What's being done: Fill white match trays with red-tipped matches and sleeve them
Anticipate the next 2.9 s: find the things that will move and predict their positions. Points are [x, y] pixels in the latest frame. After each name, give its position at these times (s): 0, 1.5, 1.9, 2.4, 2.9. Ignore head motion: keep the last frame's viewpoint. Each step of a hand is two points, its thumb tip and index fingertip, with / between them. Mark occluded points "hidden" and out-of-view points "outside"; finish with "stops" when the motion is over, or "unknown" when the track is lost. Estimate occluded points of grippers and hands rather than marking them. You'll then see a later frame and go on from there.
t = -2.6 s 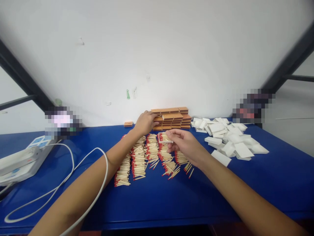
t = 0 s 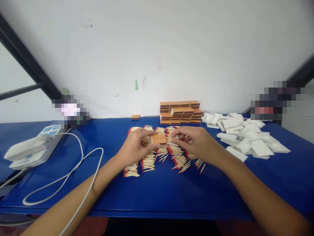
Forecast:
orange matchbox sleeve: [159, 139] [161, 141] [160, 138] [163, 140] [155, 130]
left hand: [161, 146]/[158, 134] [163, 148]/[161, 136] [161, 145]/[158, 133] [165, 150]/[163, 135] [159, 140]/[156, 126]
right hand: [172, 139]/[171, 140] [171, 141]/[169, 144] [173, 130]/[173, 133] [172, 129]/[166, 133] [185, 121]/[172, 120]

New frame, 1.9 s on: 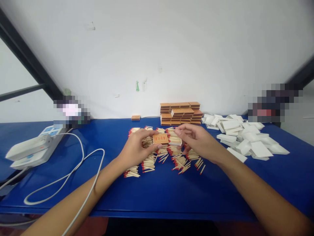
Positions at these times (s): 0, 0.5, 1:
orange matchbox sleeve: [160, 139] [164, 141] [155, 131]
left hand: [161, 146]/[159, 134] [166, 151]/[163, 136] [159, 141]/[156, 126]
right hand: [173, 131]/[174, 134] [172, 130]/[166, 134] [185, 122]/[172, 121]

